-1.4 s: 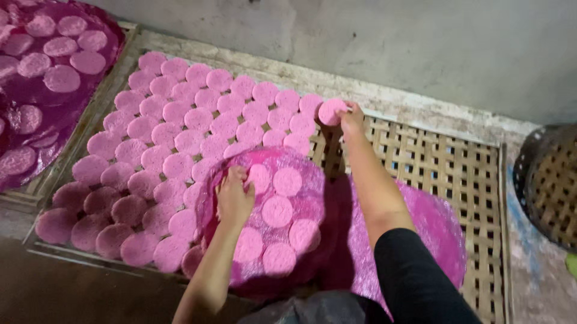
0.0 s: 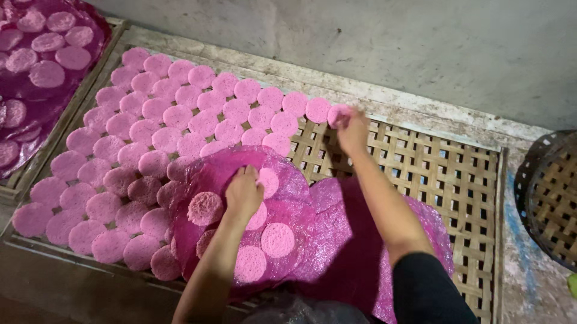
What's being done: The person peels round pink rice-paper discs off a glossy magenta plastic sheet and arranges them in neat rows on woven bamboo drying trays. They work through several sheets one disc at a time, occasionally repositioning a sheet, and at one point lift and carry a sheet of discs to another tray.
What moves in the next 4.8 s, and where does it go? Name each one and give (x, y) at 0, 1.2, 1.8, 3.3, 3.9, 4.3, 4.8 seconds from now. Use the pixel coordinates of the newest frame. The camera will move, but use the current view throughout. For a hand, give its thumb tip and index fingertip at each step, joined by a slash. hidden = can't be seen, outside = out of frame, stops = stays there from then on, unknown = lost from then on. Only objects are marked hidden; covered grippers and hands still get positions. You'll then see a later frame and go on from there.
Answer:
pink rice-paper disc: (266, 183) (362, 125) stops
pink rice-paper disc: (253, 215) (315, 199) (387, 129) stops
pink rice-paper disc: (278, 240) (278, 240) (276, 238) (408, 137) stops
pink rice-paper disc: (206, 208) (206, 208) (206, 208) hidden (343, 179) (341, 184) (432, 142)
pink rice-paper disc: (249, 264) (249, 264) (249, 264) (249, 264) (242, 260) (242, 263) (276, 229)
left hand: (260, 185)/(254, 175) (313, 193)/(312, 190) (267, 236)/(260, 225) (254, 172)/(261, 164) (232, 256)/(230, 233) (232, 262)/(230, 256) (271, 230)/(266, 225)
right hand: (339, 119)/(342, 111) (323, 193)/(312, 190) (388, 126)/(389, 116) (303, 171)/(294, 170) (359, 177)/(357, 170) (342, 182)/(347, 170) (429, 140)/(430, 135)

